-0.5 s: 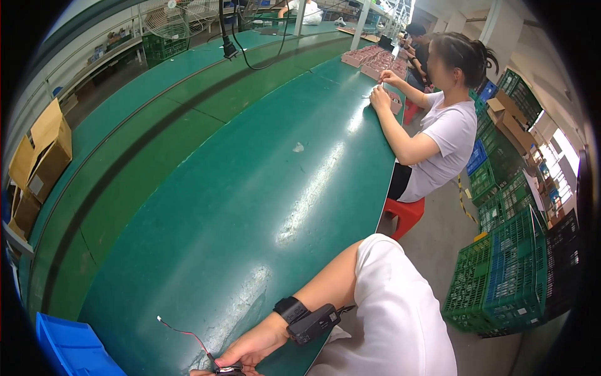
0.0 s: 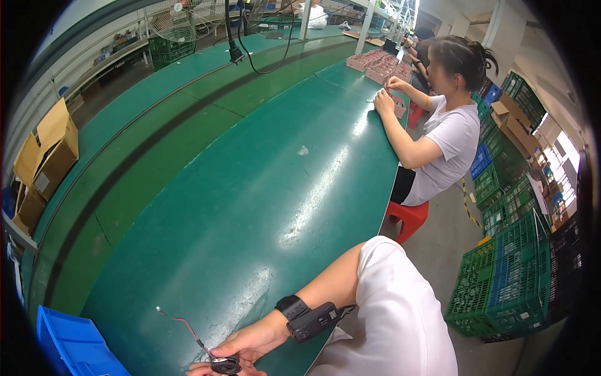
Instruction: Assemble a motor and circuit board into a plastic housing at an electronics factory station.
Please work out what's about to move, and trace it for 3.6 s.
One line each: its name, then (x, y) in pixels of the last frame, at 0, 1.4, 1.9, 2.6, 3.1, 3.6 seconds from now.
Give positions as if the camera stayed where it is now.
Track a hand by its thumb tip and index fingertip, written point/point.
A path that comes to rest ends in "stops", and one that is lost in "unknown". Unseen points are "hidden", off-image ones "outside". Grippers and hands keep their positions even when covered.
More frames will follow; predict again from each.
small round motor with red and black wires: (225, 365) (245, 370) (231, 372) (225, 354) (198, 341) (203, 345)
left hand: (225, 375)/(210, 368) outside outside (233, 358)/(214, 340) (193, 353)/(195, 334) (198, 351)/(201, 332)
right hand: (209, 345)/(228, 375) (229, 360)/outside (230, 369)/outside (231, 363)/(220, 335) unknown

